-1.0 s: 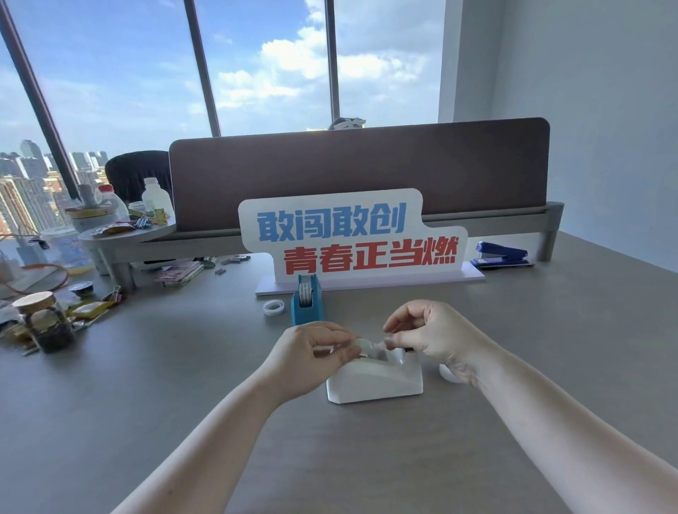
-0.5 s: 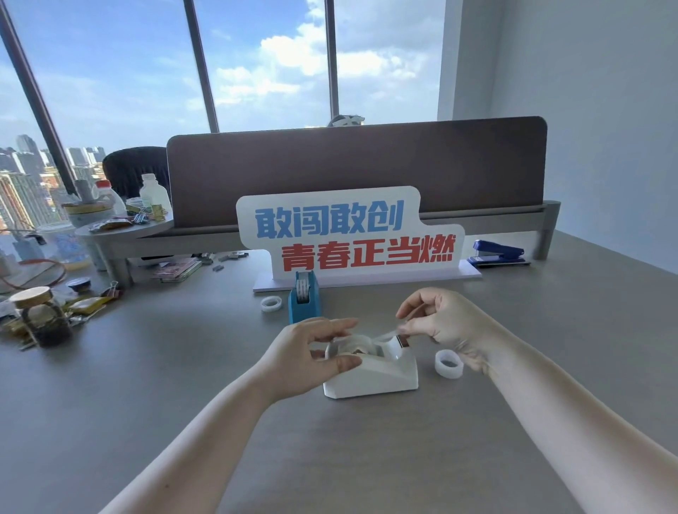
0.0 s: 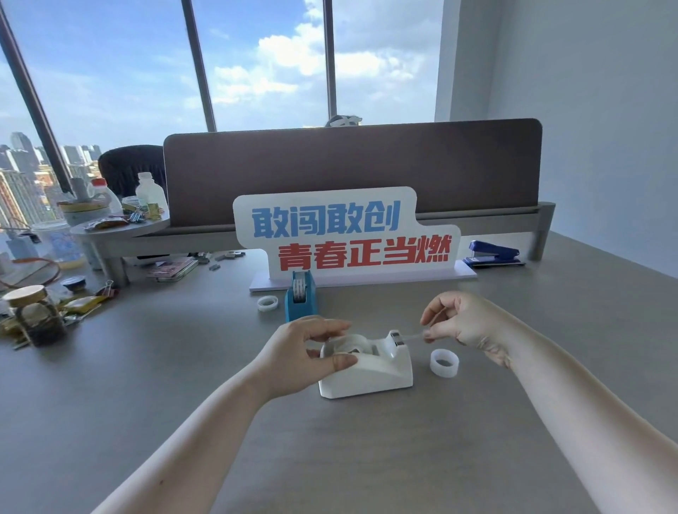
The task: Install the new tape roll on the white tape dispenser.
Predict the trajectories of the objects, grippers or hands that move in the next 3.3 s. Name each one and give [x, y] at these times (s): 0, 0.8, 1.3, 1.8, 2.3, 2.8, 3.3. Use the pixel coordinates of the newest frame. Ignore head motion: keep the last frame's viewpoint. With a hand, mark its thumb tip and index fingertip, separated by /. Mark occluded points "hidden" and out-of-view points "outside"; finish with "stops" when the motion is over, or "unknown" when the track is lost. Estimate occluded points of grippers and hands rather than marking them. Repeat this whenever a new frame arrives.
white tape dispenser: [366, 370] [363, 369] [365, 356] [368, 348] [370, 318] [368, 301] [368, 294]
small translucent tape roll: [444, 362] [444, 362] [444, 362] [426, 344] [412, 322] [404, 303] [401, 295]
left hand: [355, 354]/[356, 320] [360, 358]/[355, 321] [393, 350]/[357, 322] [381, 366]/[364, 334] [384, 331]/[362, 313] [380, 309]/[362, 294] [377, 301]/[359, 285]
right hand: [422, 338]/[423, 327] [406, 353]/[399, 343] [410, 370]/[405, 340] [411, 356]/[409, 328] [397, 330]/[405, 325] [393, 306]/[401, 296] [393, 299]/[401, 303]

